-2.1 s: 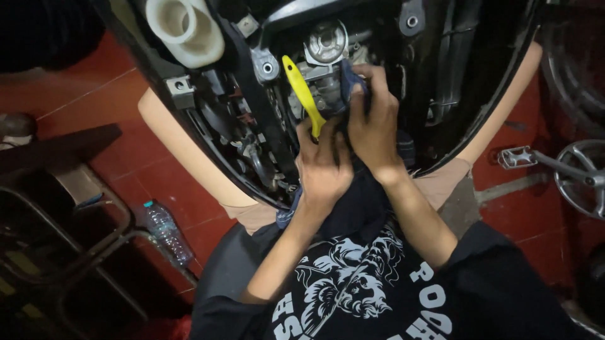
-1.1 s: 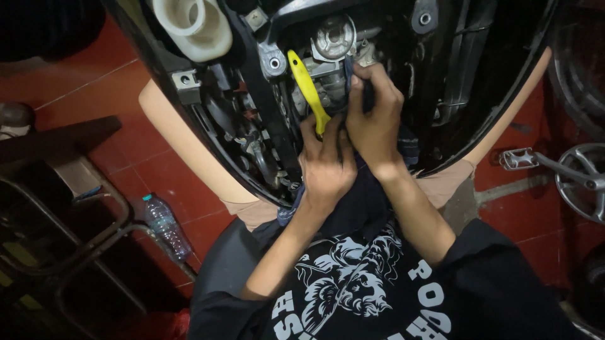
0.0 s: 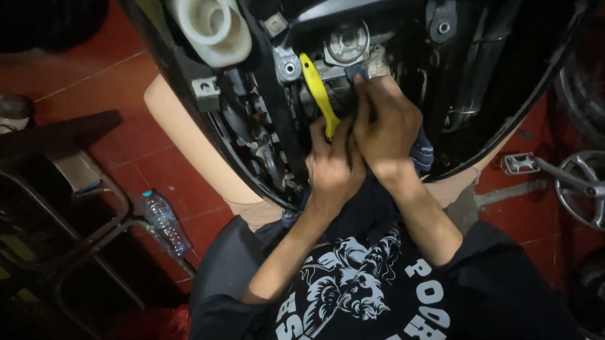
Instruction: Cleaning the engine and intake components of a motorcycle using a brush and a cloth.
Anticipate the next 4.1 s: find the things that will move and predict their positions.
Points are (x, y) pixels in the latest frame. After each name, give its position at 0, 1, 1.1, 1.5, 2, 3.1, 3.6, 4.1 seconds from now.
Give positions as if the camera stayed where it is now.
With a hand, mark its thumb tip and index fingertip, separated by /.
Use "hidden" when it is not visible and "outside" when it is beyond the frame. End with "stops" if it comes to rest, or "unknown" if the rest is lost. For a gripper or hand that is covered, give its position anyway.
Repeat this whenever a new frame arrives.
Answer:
right hand: (355, 83)/(352, 91) (371, 88)/(367, 78) (370, 88)/(366, 75) (370, 93)/(364, 79) (368, 94)/(364, 79) (364, 94)/(359, 82) (363, 94)/(362, 85) (368, 97)/(364, 87)

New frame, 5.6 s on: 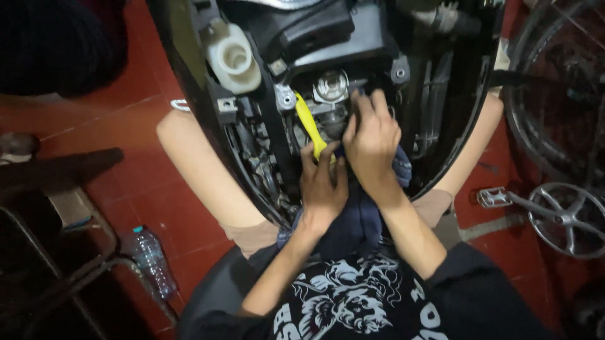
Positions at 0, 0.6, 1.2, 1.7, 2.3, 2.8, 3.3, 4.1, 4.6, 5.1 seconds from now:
right hand: (354, 111)/(352, 95) (354, 105)/(351, 88) (350, 108)/(345, 98) (353, 108)/(350, 98) (347, 98)/(346, 97) (354, 107)/(348, 100) (344, 109)/(344, 106) (346, 112)/(344, 110) (347, 115)/(346, 112) (346, 112)/(347, 115)

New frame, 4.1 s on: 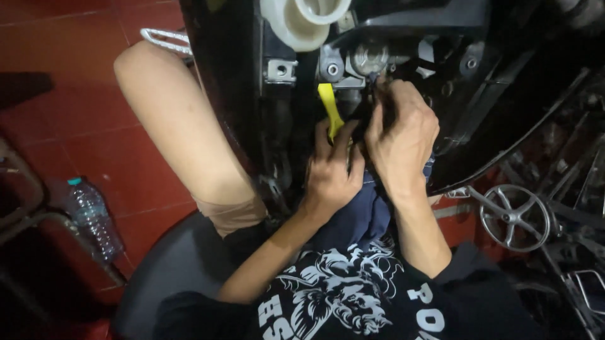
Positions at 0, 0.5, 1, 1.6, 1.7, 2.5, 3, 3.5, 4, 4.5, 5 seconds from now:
dark blue cloth: (369, 203) (371, 209) (368, 202) (371, 202) (371, 199) (371, 194) (371, 200) (372, 199) (372, 196) (373, 194) (367, 189)
right hand: (378, 99)/(378, 97) (379, 103)/(379, 98) (382, 100)/(383, 104) (380, 93)/(379, 104) (379, 94)/(380, 105) (386, 94)/(387, 100) (377, 90)/(377, 88) (378, 98)/(373, 78) (382, 94)/(378, 91) (385, 82)/(384, 87) (378, 73)/(389, 82)

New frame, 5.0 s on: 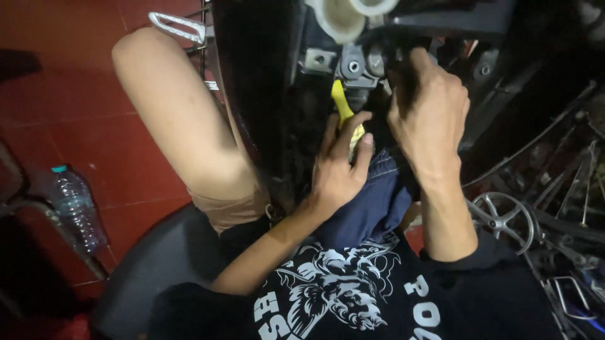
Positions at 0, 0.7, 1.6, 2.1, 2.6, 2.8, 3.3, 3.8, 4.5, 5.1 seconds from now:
dark blue cloth: (379, 187) (370, 196) (358, 199) (364, 196) (384, 184) (385, 180) (393, 175) (379, 185) (386, 175) (395, 167)
left hand: (367, 138)/(370, 116) (364, 136)/(364, 111) (368, 130)/(363, 123) (371, 130)/(367, 129) (376, 129)/(376, 97) (370, 123)/(367, 91) (366, 120)/(364, 89) (364, 121)/(364, 99) (366, 123)/(364, 97) (370, 122)/(367, 95)
right hand: (398, 72)/(409, 82) (395, 69)/(395, 72) (376, 145)/(386, 120) (377, 158)/(385, 134) (419, 120)/(417, 83) (417, 111)/(409, 77) (419, 86)/(420, 75) (407, 109)/(406, 75) (412, 105)/(410, 76) (412, 92)/(407, 65)

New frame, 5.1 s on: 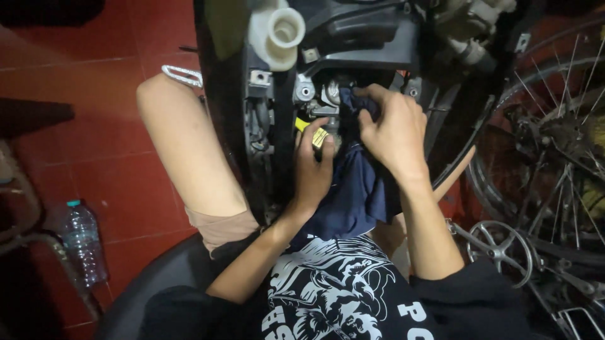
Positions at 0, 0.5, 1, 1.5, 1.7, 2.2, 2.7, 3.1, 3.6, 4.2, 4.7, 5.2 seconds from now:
dark blue cloth: (356, 176) (347, 184) (346, 186) (345, 184) (345, 184) (342, 187) (345, 181) (342, 184) (343, 183) (337, 180) (336, 188) (336, 187)
left hand: (331, 138)/(329, 118) (327, 135)/(326, 119) (325, 133)/(329, 120) (325, 133)/(329, 121) (325, 133)/(329, 121) (324, 132)/(328, 120) (325, 130)/(328, 119) (324, 131)/(327, 121) (326, 130)/(329, 122) (314, 127)/(325, 119) (317, 130)/(329, 122) (319, 129)/(331, 124)
right hand: (362, 112)/(356, 92) (365, 120)/(369, 95) (363, 130)/(366, 109) (355, 125)/(355, 104) (358, 125)/(358, 101) (351, 118)/(349, 93) (352, 114)/(352, 91) (347, 119)/(347, 94) (345, 113)/(348, 89) (345, 110)/(345, 89) (345, 118)/(351, 96) (344, 120)/(352, 103)

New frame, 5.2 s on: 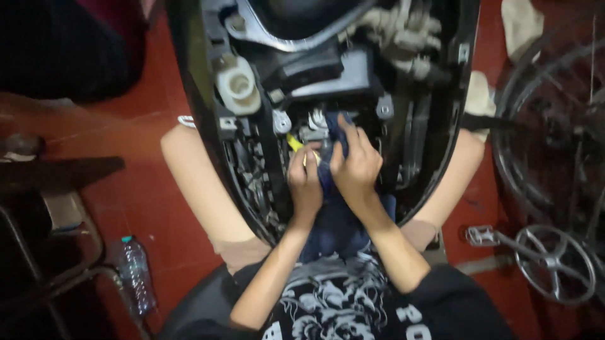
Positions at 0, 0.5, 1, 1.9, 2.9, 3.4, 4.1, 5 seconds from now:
yellow-handled brush: (298, 146) (299, 146) (298, 147) (302, 141) (304, 143) (301, 147) (296, 162) (346, 179)
dark blue cloth: (334, 204) (335, 207) (336, 206) (333, 199) (335, 204) (334, 209) (342, 203) (364, 251)
left hand: (308, 152)/(320, 145) (309, 151)/(321, 145) (309, 151)/(320, 145) (319, 150)/(328, 144) (334, 157)/(329, 154) (326, 158)/(331, 155) (327, 175)/(314, 156) (310, 205)/(326, 166)
right hand: (334, 141)/(337, 124) (334, 144)/(335, 124) (336, 143)/(340, 126) (346, 171)/(348, 162) (339, 174)/(346, 165) (338, 176)/(351, 178) (359, 172)/(374, 167) (406, 270)/(438, 271)

